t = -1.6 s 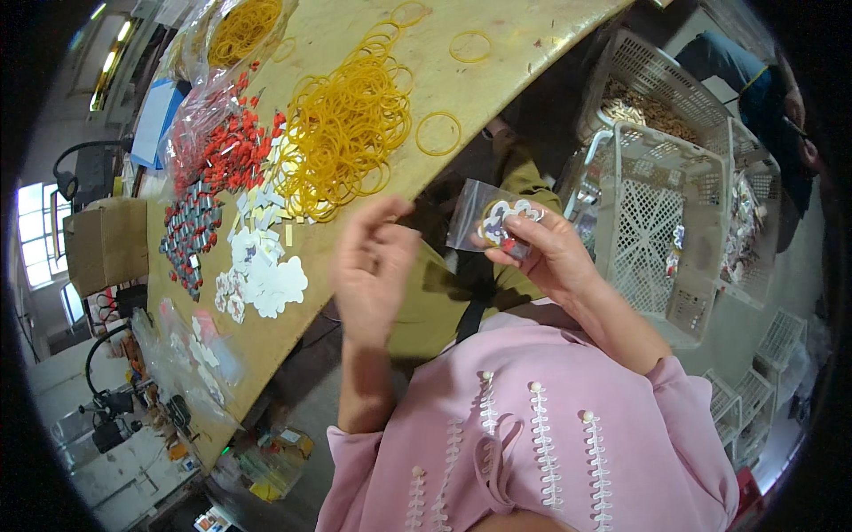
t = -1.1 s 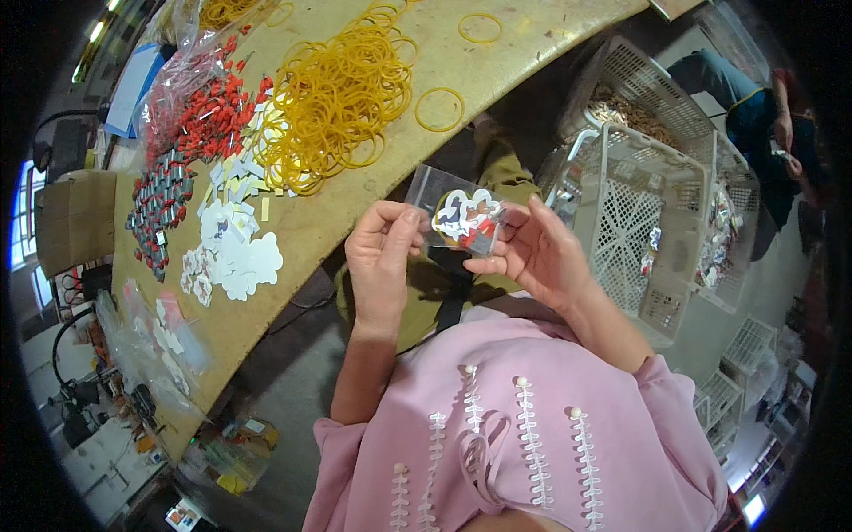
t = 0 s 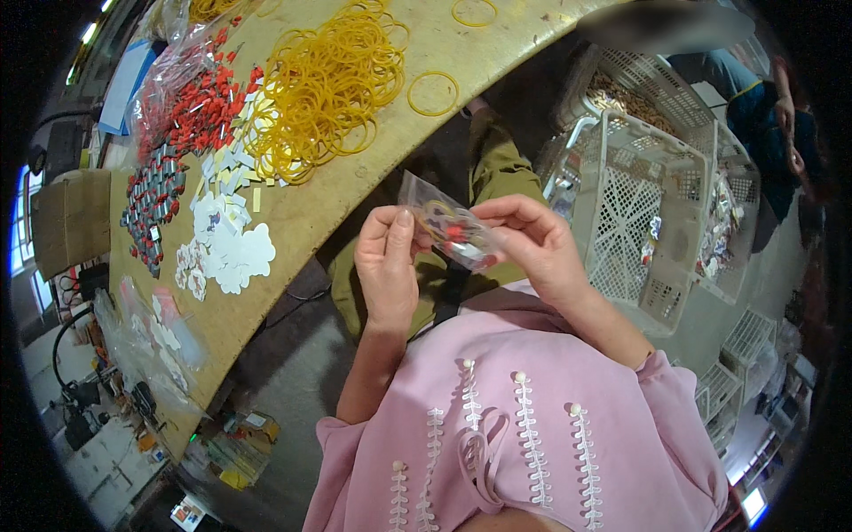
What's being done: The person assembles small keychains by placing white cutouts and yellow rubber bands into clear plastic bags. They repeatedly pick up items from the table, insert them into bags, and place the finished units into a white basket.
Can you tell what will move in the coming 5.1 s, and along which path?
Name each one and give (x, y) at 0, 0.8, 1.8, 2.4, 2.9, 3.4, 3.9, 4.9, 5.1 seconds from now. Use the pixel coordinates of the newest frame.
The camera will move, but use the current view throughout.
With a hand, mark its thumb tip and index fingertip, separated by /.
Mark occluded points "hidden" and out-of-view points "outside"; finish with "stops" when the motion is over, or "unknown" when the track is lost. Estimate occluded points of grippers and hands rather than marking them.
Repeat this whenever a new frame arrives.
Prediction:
clear zip bag of small parts: (450, 223) (456, 250) (722, 214) hidden hidden hidden hidden hidden hidden
clear zip bag of small parts: hidden hidden hidden (646, 210) (641, 203) (636, 196) (570, 188) (430, 209) (433, 221)
left hand: (403, 214)/(413, 218) (430, 250)/(430, 247) (484, 229)/(484, 234) (455, 243)/(457, 247) (434, 254)/(437, 257) (445, 258)/(450, 261) (504, 215)/(494, 192) (436, 216)/(433, 200) (431, 223)/(431, 206)
right hand: (493, 231)/(477, 210) (468, 239)/(463, 241) (716, 231)/(721, 222) (621, 232)/(636, 222) (651, 189)/(663, 177) (637, 207)/(640, 210) (584, 191)/(583, 180) (472, 225)/(473, 234) (471, 237)/(469, 243)

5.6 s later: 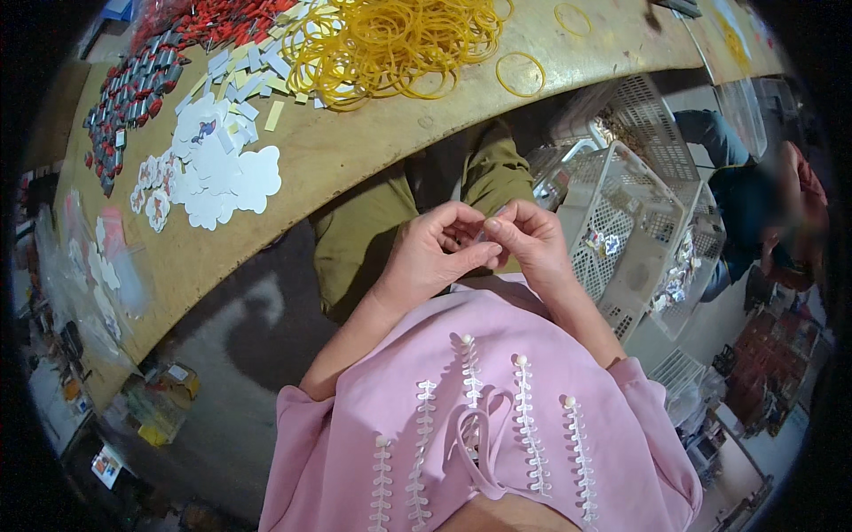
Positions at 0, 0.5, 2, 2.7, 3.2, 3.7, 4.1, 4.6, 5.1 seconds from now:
clear zip bag of small parts: (477, 237) (473, 214) (468, 229) (473, 217) (484, 201) (498, 199) (491, 208) (465, 234) (472, 244)
yellow rubber band: hidden hidden (465, 222) (444, 215) (406, 119) hidden hidden hidden hidden
left hand: (487, 243)/(483, 224) (462, 222)/(459, 218) (439, 236)/(443, 219) (423, 213)/(425, 205) (378, 122)/(363, 105) (460, 229)/(441, 182) (468, 217)/(468, 219) (443, 237)/(444, 234) (459, 239)/(459, 239)
right hand: (492, 220)/(493, 231) (481, 227)/(490, 240) (482, 223)/(479, 207) (495, 206)/(488, 197) (526, 196)/(506, 188) (542, 203)/(513, 180) (524, 212)/(515, 185) (495, 225)/(491, 222) (497, 240)/(497, 232)

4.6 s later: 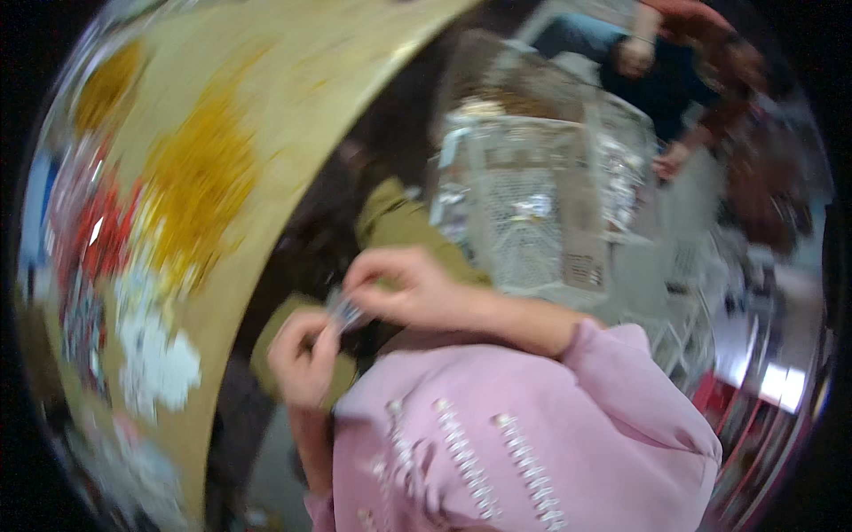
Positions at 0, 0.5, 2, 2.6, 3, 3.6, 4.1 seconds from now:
clear zip bag of small parts: (524, 207) (524, 207) (504, 183) (343, 271) (353, 297) (364, 309) (372, 303)
left hand: (334, 320)/(332, 318) (349, 313)/(347, 314) (395, 283)/(396, 279) (334, 270)/(334, 268) (348, 301)/(342, 296) (356, 320)/(360, 326) (369, 323)/(373, 321)
right hand: (360, 291)/(358, 289) (374, 299)/(374, 291) (514, 197)/(510, 186) (397, 259)/(383, 246) (400, 273)/(384, 251) (403, 265)/(392, 256) (401, 262)/(391, 259)

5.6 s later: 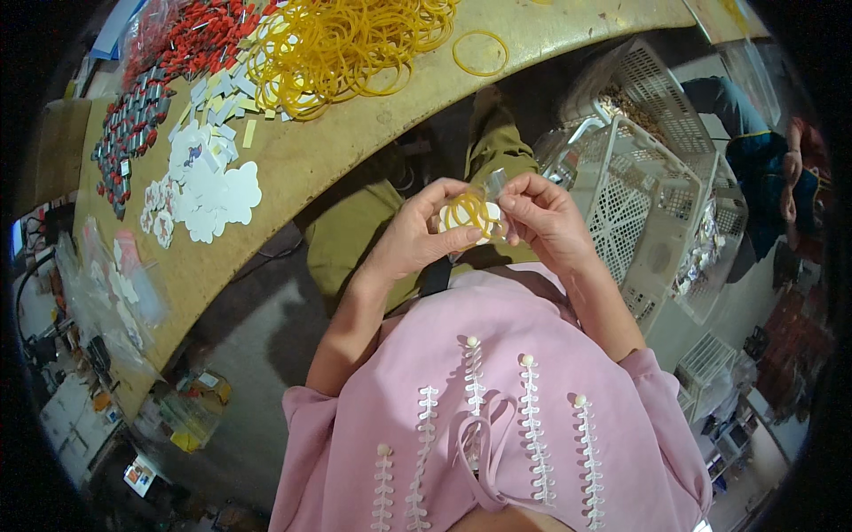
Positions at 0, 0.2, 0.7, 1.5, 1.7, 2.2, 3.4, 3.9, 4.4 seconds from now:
clear zip bag of small parts: (474, 213) (467, 214) (485, 234) (475, 219) (454, 190) (470, 241) (461, 224) (461, 220) (460, 210)
left hand: (473, 221)/(475, 198) (461, 212)/(459, 182) (493, 238)/(486, 229) (460, 211)/(461, 206) (447, 208)/(457, 200) (438, 236)/(441, 226) (445, 233)/(438, 226) (446, 220)/(444, 201) (443, 214)/(440, 198)
right hand: (504, 196)/(503, 203) (505, 213)/(505, 219) (498, 217)/(497, 226) (480, 222)/(482, 227) (481, 218)/(466, 228) (483, 230)/(461, 216) (473, 225)/(459, 199) (465, 227)/(457, 208) (469, 212)/(458, 191)

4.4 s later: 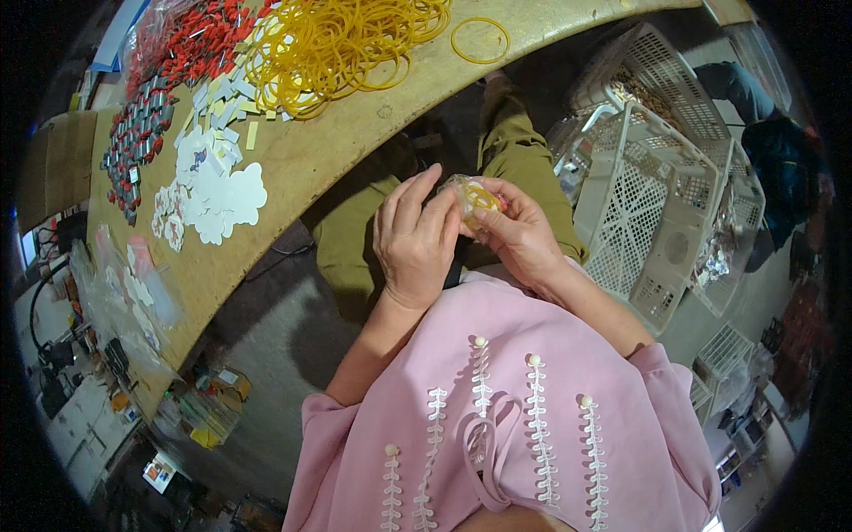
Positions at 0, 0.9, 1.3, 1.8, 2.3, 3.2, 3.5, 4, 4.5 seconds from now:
clear zip bag of small parts: (471, 203) (466, 199) (468, 199) (463, 198) (487, 179) (499, 221) (503, 227) (464, 265) (458, 252)
small bunch of yellow rubber bands: hidden hidden (474, 198) (440, 194) (411, 150) hidden hidden hidden hidden
left hand: (454, 208)/(450, 192) (455, 215)/(455, 216) (452, 214)/(444, 201) (428, 202)/(416, 183) (384, 169)/(368, 146) (465, 252)/(485, 242) (469, 272)/(490, 262) (444, 234)/(446, 234) (437, 240)/(436, 244)
right hand: (480, 205)/(468, 184) (472, 203)/(463, 183) (471, 205)/(463, 183) (482, 202)/(468, 176) (508, 192)/(493, 164) (537, 171)/(482, 131) (535, 184)/(501, 110) (504, 217)/(474, 219) (486, 236)/(478, 230)

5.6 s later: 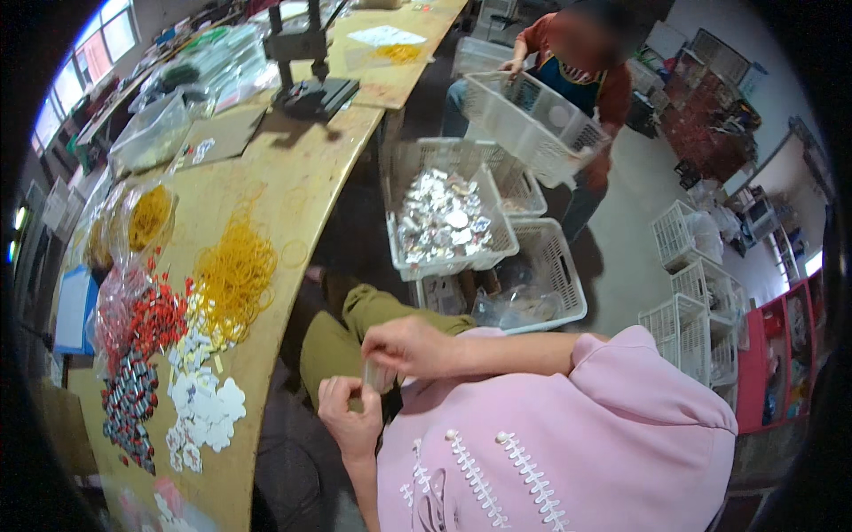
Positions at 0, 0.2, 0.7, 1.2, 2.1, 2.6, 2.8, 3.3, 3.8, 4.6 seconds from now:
left hand: (364, 388)/(359, 390) (375, 386)/(370, 390) (390, 384)/(389, 384) (391, 377)/(388, 377) (261, 338)/(263, 351) (251, 334)/(253, 345) (252, 340)/(254, 353) (246, 344)/(247, 351) (256, 341)/(257, 348) (260, 385)/(254, 385)
right hand: (374, 358)/(370, 352) (384, 340)/(381, 337) (415, 305)/(403, 300) (403, 363)/(394, 359) (391, 394)/(385, 391) (402, 386)/(395, 385) (405, 384)/(398, 384) (400, 385)/(392, 383) (409, 374)/(404, 374) (270, 319)/(233, 310)

